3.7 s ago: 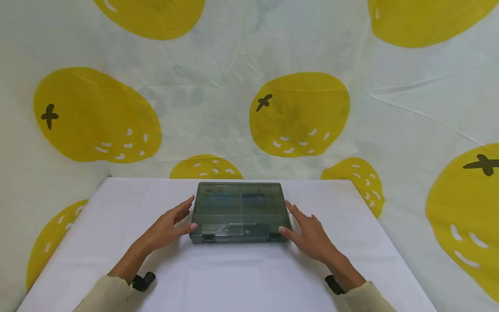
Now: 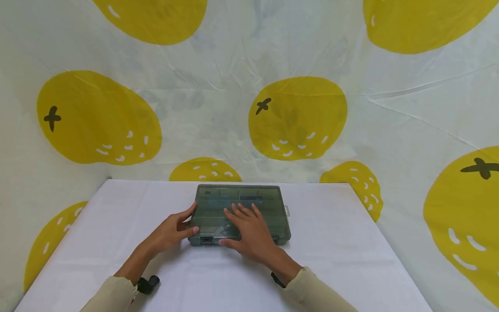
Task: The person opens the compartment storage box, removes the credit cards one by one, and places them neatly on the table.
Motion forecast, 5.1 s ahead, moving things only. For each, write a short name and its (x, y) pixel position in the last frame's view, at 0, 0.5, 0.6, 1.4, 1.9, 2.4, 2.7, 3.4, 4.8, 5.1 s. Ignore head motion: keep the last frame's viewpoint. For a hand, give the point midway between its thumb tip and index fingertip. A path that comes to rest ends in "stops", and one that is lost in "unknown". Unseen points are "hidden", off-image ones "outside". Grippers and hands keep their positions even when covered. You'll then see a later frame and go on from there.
right hand: (227, 227) (216, 225) (215, 225) (214, 225) (214, 225) (214, 225) (213, 225) (212, 229) (219, 233) (231, 234)

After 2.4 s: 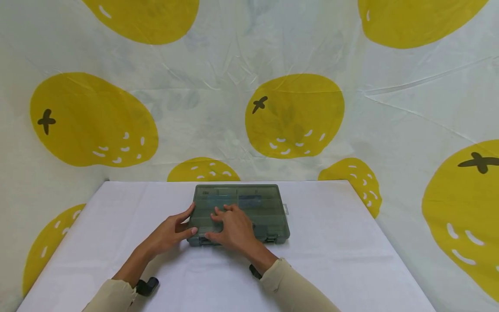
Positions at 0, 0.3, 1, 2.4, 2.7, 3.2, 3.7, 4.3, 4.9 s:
right hand: (213, 225) (212, 226) (211, 229) (218, 233) (230, 233) (244, 233) (247, 224) (264, 202) (280, 183)

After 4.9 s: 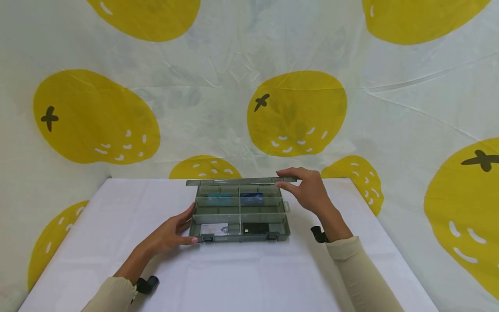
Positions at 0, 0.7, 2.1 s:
right hand: (282, 180) (289, 159) (291, 140)

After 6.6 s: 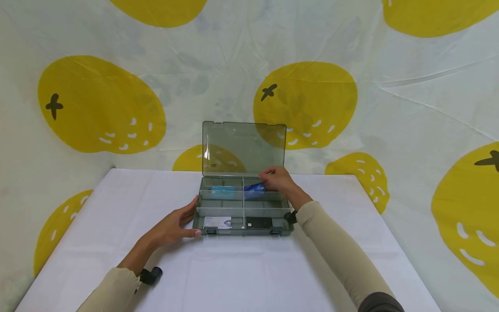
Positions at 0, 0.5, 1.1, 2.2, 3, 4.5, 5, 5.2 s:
dark blue credit card: (254, 190) (254, 187) (261, 182) (299, 180) (303, 188) stops
right hand: (265, 176) (263, 180) (274, 175) (315, 174) (320, 183) (263, 165) (234, 171) (228, 172)

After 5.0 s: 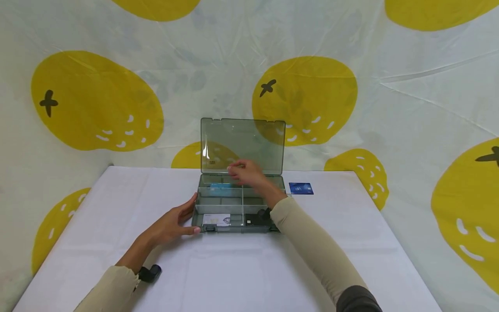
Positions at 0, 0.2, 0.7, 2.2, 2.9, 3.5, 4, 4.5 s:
light blue credit card: (222, 190) (222, 190) (221, 189) (211, 185) (213, 182) (220, 172) (237, 166) (262, 166)
right hand: (233, 169) (227, 170) (219, 172) (222, 174) (223, 179) (233, 168) (252, 162) (279, 164)

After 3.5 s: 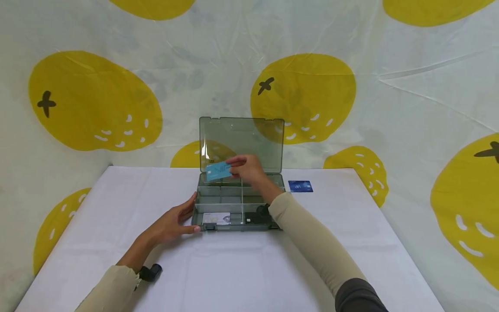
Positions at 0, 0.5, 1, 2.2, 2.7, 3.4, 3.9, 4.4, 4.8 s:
light blue credit card: (219, 171) (236, 164) (261, 165) (305, 190) (305, 200) stops
right hand: (232, 167) (251, 160) (278, 162) (323, 186) (321, 195) (323, 196) (309, 189) (283, 202) (269, 209)

